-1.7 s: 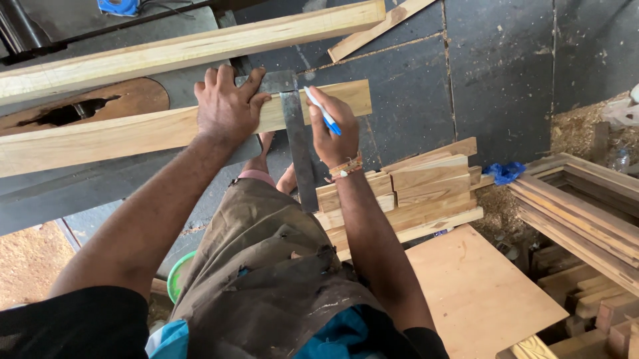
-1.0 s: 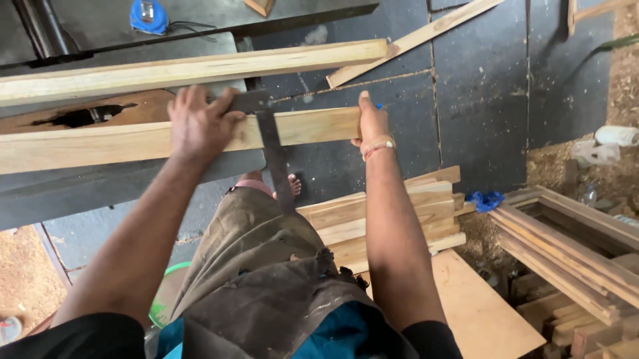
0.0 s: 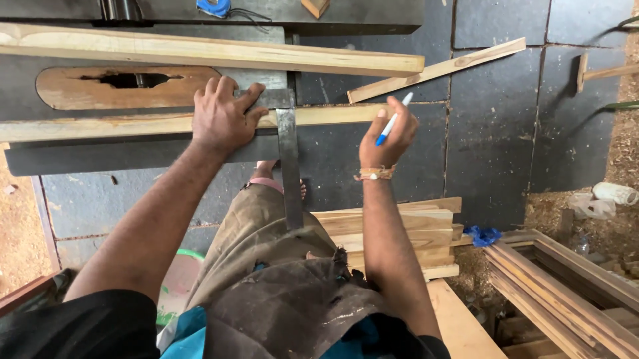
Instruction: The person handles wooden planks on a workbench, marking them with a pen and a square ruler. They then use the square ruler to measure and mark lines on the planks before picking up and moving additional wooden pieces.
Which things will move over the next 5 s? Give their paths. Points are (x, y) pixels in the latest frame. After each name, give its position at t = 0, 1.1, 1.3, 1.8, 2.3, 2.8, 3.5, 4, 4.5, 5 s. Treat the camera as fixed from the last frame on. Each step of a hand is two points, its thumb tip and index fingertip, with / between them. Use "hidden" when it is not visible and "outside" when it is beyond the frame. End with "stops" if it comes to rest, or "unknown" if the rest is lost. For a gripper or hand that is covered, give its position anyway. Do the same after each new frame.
long pale wooden plank: (175, 124) (169, 126) (170, 125) (171, 123) (177, 125) (185, 122) (186, 123) stops
metal try square: (289, 145) (290, 146) (292, 146) (291, 144) (302, 144) (314, 142) (315, 143) (314, 143) (321, 143) (323, 141)
white and blue pen: (393, 120) (332, 132) (332, 131) (314, 126) (353, 128) (354, 129) (349, 122) (348, 143) (360, 131) (361, 131)
left hand: (265, 113)/(261, 89) (265, 113)/(266, 87) (266, 113)/(271, 88) (264, 110)/(267, 87) (281, 113)/(280, 87) (291, 108)/(294, 84) (291, 109)/(293, 84) (290, 109)/(291, 85) (298, 109)/(300, 84) (298, 109)/(304, 83)
right hand: (382, 111)/(391, 100) (320, 125)/(324, 107) (321, 123)/(325, 107) (302, 119)/(304, 107) (342, 121)/(349, 100) (345, 119)/(347, 101) (339, 114)/(339, 104) (332, 127)/(332, 120) (350, 121)/(355, 105) (350, 119)/(355, 103)

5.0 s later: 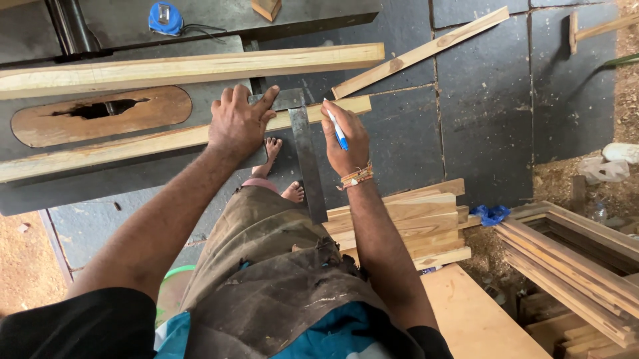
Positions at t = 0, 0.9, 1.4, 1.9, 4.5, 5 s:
long pale wooden plank: (170, 141) (170, 141) (170, 140) (166, 141) (125, 139) (156, 126)
metal try square: (304, 143) (305, 142) (304, 142) (297, 136) (393, 267) (422, 253)
white and blue pen: (336, 128) (330, 122) (323, 122) (319, 176) hidden hidden
left hand: (274, 115)/(277, 88) (275, 115)/(277, 89) (275, 113)/(276, 88) (269, 125)/(266, 98) (125, 155)/(147, 123) (123, 143)/(136, 113)
right hand: (324, 118)/(326, 101) (315, 115)/(317, 101) (310, 118)/(313, 104) (294, 183)/(323, 151) (355, 308)/(359, 311) (384, 266)/(389, 268)

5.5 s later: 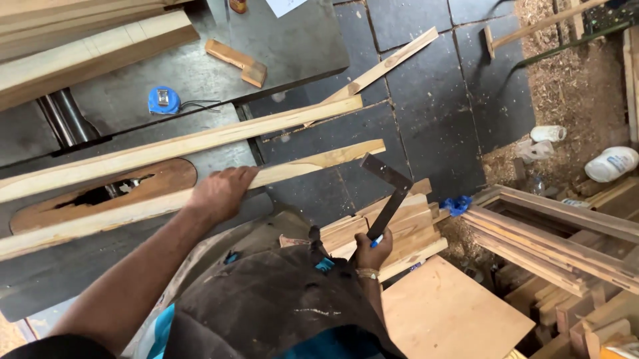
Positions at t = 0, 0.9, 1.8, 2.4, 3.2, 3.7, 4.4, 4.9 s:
long pale wooden plank: (180, 201) (143, 185) (151, 204) (166, 202) (168, 202) (167, 202) (169, 200) (172, 200)
metal try square: (394, 201) (385, 181) (297, 169) (294, 171) (302, 177) stops
white and blue pen: (377, 240) (376, 223) (317, 199) (314, 214) (347, 173) (327, 158) (322, 166) (343, 168)
left hand: (239, 193)/(254, 171) (183, 180)/(199, 160) (265, 166)/(252, 146) (272, 161)/(260, 136) stops
right hand: (359, 234)/(372, 226) (360, 223)/(374, 209) (302, 207)/(313, 183) (300, 215)/(308, 198) (344, 166)/(337, 154) (321, 154)/(320, 141) (314, 161)/(309, 151) (340, 165)/(334, 148)

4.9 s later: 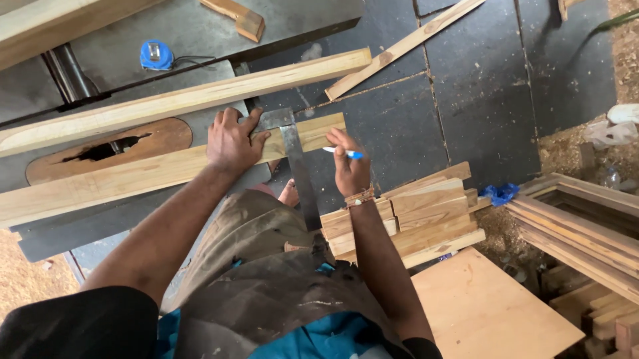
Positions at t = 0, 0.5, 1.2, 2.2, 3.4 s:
long pale wooden plank: (160, 172) (168, 173) (176, 172) (179, 171) (142, 172)
metal try square: (297, 158) (332, 158) (336, 158) (333, 157) (246, 151)
white and blue pen: (342, 152) (380, 148) (379, 145) (362, 138) (358, 113)
left hand: (268, 136)/(261, 109) (304, 134)/(305, 110) (303, 134)/(307, 111) (300, 133)/(301, 111) (206, 146)/(184, 118)
right hand: (337, 148)/(335, 129) (397, 143)/(366, 134) (384, 137)/(369, 130) (357, 131)/(355, 120) (342, 104)/(340, 114)

